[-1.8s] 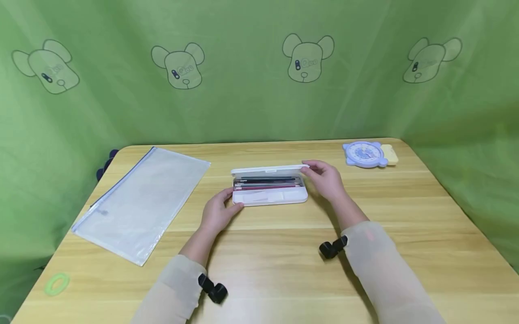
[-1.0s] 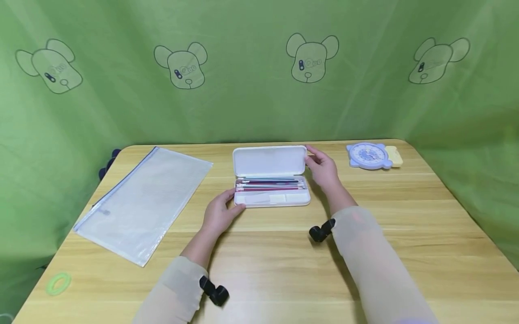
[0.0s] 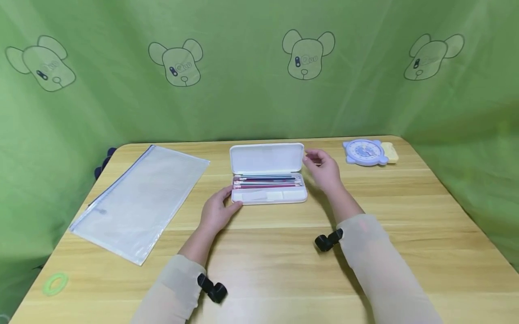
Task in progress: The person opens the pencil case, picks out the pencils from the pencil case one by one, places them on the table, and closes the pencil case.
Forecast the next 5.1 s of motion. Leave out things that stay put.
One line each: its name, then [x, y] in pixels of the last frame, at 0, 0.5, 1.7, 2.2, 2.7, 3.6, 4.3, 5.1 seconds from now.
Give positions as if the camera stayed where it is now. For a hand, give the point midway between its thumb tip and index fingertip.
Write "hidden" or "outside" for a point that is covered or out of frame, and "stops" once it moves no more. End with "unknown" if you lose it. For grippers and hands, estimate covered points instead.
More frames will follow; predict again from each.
dark navy pencil: hidden hidden [268, 178] [328, 183] [362, 189] stops
right hand: [316, 155] [296, 175] [301, 177] [349, 180] [380, 186] [359, 175] [306, 174] [292, 181]

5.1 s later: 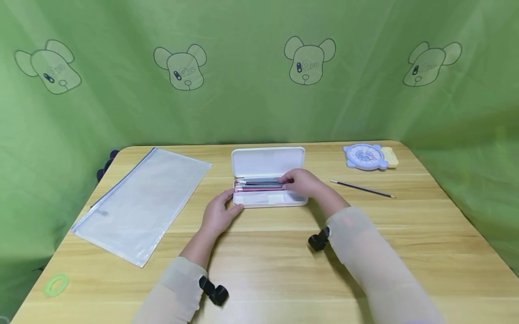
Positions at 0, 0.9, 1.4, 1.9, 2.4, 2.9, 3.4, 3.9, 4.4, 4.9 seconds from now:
dark navy pencil: [268, 183] [309, 179] [344, 187] [362, 193] stops
right hand: [293, 184] [333, 180] [366, 189] [382, 195] [383, 194] [364, 186] [326, 180] [296, 181] [290, 184] [290, 185]

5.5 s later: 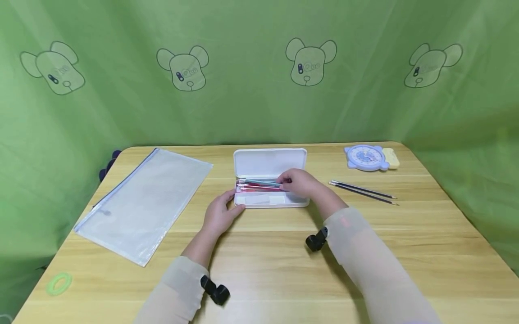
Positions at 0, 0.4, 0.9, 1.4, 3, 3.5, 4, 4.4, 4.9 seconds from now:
teal pencil: [270, 183] [287, 179] [328, 181] [358, 195] [364, 200] stops
red pencil: hidden hidden hidden hidden hidden [265, 187] [267, 186] [268, 183] [285, 182]
right hand: [292, 184] [310, 180] [350, 185] [377, 197] [312, 180] [288, 185] [286, 187] [288, 184] [305, 182]

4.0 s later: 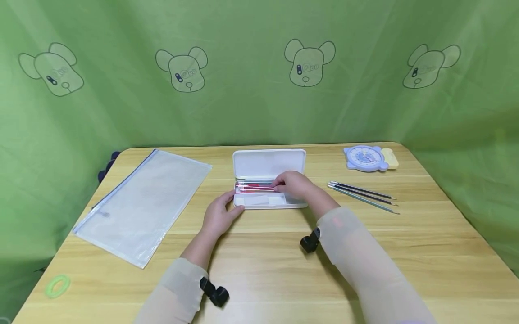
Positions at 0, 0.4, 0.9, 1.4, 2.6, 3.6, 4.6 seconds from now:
red pencil: [266, 187] [267, 184] [284, 182] [322, 186] [361, 203] [365, 205] [365, 205]
right hand: [286, 188] [287, 184] [304, 183] [340, 187] [376, 204] [315, 183] [301, 189]

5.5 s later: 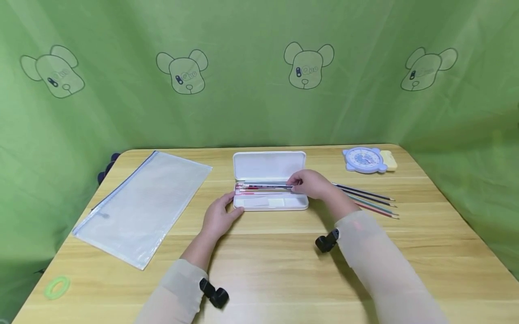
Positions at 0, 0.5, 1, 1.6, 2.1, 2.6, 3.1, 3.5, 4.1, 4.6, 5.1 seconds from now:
black patterned pencil: [270, 186] [295, 184] [339, 196] [364, 214] stops
tan wooden pencil: [268, 191] [268, 191] [268, 191] [268, 191] [268, 191] [268, 191] [268, 191] [268, 191] [269, 191] [269, 190] [276, 182]
right hand: [303, 187] [326, 188] [366, 201] [389, 216] [382, 210] [337, 191] [305, 186] [297, 189] [296, 191] [296, 190] [305, 184]

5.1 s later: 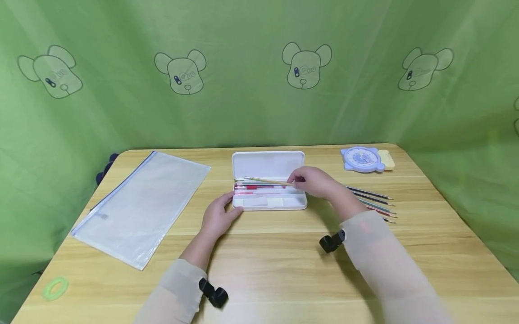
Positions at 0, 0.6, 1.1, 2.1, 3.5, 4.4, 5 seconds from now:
tan wooden pencil: [275, 182] [321, 188] [356, 209] [360, 216] stops
right hand: [304, 183] [348, 193] [380, 214] [373, 207] [298, 187] [298, 188] [300, 183]

